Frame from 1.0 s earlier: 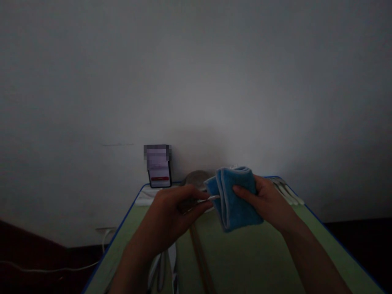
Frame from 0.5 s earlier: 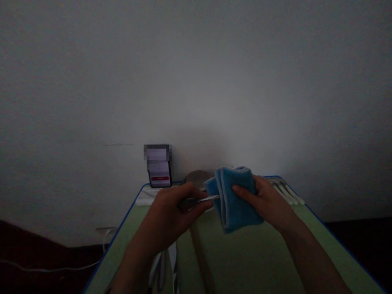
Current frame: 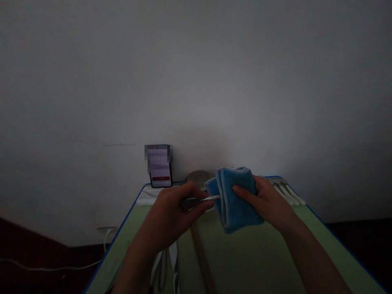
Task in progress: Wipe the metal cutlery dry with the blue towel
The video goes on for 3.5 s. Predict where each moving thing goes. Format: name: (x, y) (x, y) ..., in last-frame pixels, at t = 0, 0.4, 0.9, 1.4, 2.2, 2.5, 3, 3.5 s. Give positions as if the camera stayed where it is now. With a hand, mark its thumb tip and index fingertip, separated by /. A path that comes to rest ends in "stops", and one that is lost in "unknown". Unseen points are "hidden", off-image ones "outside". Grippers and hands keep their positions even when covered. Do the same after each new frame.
blue towel: (236, 198) (240, 201) (241, 186) (246, 212) (241, 200) (242, 191) stops
metal cutlery piece: (216, 197) (217, 197) (219, 194) (217, 200) (217, 193) (218, 187) (215, 184) (214, 185)
left hand: (210, 204)/(203, 202) (209, 202)/(198, 201) (220, 198)/(209, 197) (213, 205)/(203, 204) (214, 198)/(202, 197) (198, 182)/(190, 176) (173, 163)/(147, 155) (175, 161)/(149, 152)
right hand: (233, 186)/(231, 186) (236, 184)/(238, 195) (246, 172)/(239, 179) (237, 197)/(236, 199) (237, 184)/(237, 189) (240, 177)/(241, 182) stops

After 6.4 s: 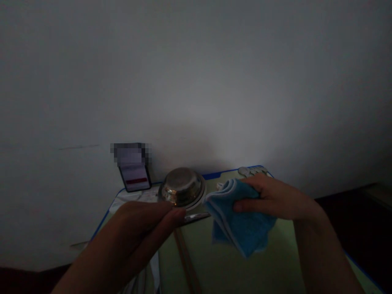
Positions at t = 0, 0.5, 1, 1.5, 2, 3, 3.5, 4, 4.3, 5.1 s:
blue towel: (241, 216) (234, 158) (217, 166) (236, 162) (199, 180) (217, 191) (235, 202) (213, 229) (216, 228) (235, 203)
metal cutlery piece: (202, 216) (227, 196) (207, 198) (218, 205) (205, 201) (185, 194) (191, 199) (190, 212) (192, 210) (187, 204)
right hand: (235, 206)/(231, 207) (243, 150)/(234, 147) (225, 157)/(217, 156) (247, 155)/(234, 160) (208, 172)/(195, 172) (218, 185)/(212, 178) (237, 197)/(222, 190) (218, 221)/(212, 223) (219, 220)/(212, 220) (232, 197)/(227, 196)

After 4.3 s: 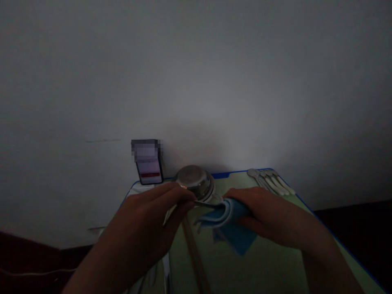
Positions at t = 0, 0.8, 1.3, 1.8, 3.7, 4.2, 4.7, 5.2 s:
blue towel: (231, 225) (249, 203) (255, 213) (238, 225) (231, 176) (233, 169) (231, 184) (234, 192)
metal cutlery piece: (208, 205) (203, 199) (204, 228) (209, 212) (207, 195) (217, 195) (208, 194) (207, 198)
left hand: (192, 207)/(195, 205) (169, 206)/(167, 211) (177, 241)/(174, 238) (191, 215)/(187, 218) (190, 206)/(178, 230) (213, 211)/(208, 225) (206, 208)/(198, 205) (200, 210)/(200, 216)
right hand: (234, 217)/(227, 217) (247, 197)/(241, 195) (253, 204)/(241, 200) (238, 219)/(231, 221) (237, 166)/(230, 164) (243, 158)/(233, 155) (230, 172)/(225, 169) (226, 181)/(223, 179)

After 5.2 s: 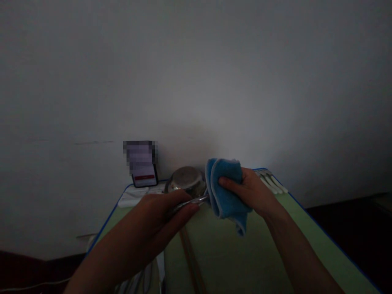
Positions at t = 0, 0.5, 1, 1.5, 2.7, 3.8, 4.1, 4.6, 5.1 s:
blue towel: (228, 191) (228, 200) (225, 180) (218, 178) (226, 191) (225, 193) (219, 203) (215, 205) (215, 205)
metal cutlery piece: (202, 198) (202, 199) (200, 191) (198, 189) (200, 190) (200, 196) (185, 196) (180, 197) (181, 196)
left hand: (195, 210)/(195, 216) (185, 205)/(178, 221) (190, 200)/(184, 212) (189, 198)/(184, 210) (190, 195)/(185, 207) (194, 205)/(190, 216) (199, 199)/(196, 206) (199, 194)/(195, 200) (199, 196)/(198, 196)
right hand: (220, 181)/(218, 180) (231, 198)/(218, 173) (233, 170)/(229, 163) (232, 170)/(233, 156) (230, 180)/(221, 169) (220, 177)/(221, 176) (213, 190)/(214, 190) (213, 197)/(211, 196) (211, 196)/(212, 200)

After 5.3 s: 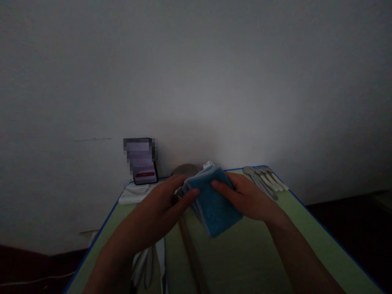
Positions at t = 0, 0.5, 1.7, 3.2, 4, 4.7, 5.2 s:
blue towel: (214, 200) (219, 181) (222, 196) (231, 194) (216, 183) (208, 175) (200, 157)
metal cutlery piece: (179, 192) (196, 188) (194, 195) (203, 193) (182, 188) (180, 169) (172, 162)
left hand: (197, 193)/(195, 194) (193, 195)/(191, 209) (191, 204)/(188, 207) (190, 189)/(188, 200) (174, 175)/(172, 178) (160, 167)/(157, 163) (155, 164)/(156, 162)
right hand: (213, 182)/(217, 195) (224, 166)/(223, 174) (217, 181)/(224, 189) (232, 171)/(234, 183) (223, 172)/(221, 165) (210, 167)/(208, 167) (200, 154)/(205, 146)

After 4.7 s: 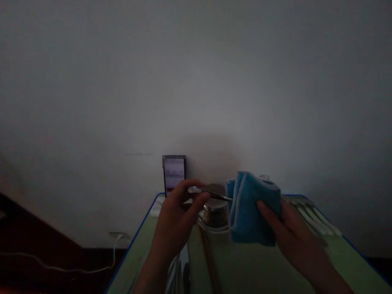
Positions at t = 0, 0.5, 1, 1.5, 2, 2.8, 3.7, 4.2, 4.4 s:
blue towel: (254, 208) (240, 184) (229, 182) (230, 185) (263, 202) (272, 214) (274, 219) (283, 209) (297, 230)
metal cutlery piece: (225, 198) (212, 186) (205, 183) (208, 190) (232, 212) (236, 217) (240, 215) (259, 222) (274, 236)
left hand: (208, 193)/(203, 188) (200, 188)/(199, 185) (195, 187)/(195, 186) (200, 190)/(195, 202) (226, 213)/(218, 234) (236, 223)/(221, 239) (237, 224)/(225, 236) (262, 230)/(253, 246) (273, 235)/(269, 248)
right hand: (258, 201)/(251, 196) (242, 182)/(243, 171) (228, 177)/(228, 173) (230, 176)/(232, 188) (261, 194)/(259, 185) (269, 196)/(272, 209) (276, 205)/(270, 203) (291, 202)/(283, 192) (305, 221)/(294, 211)

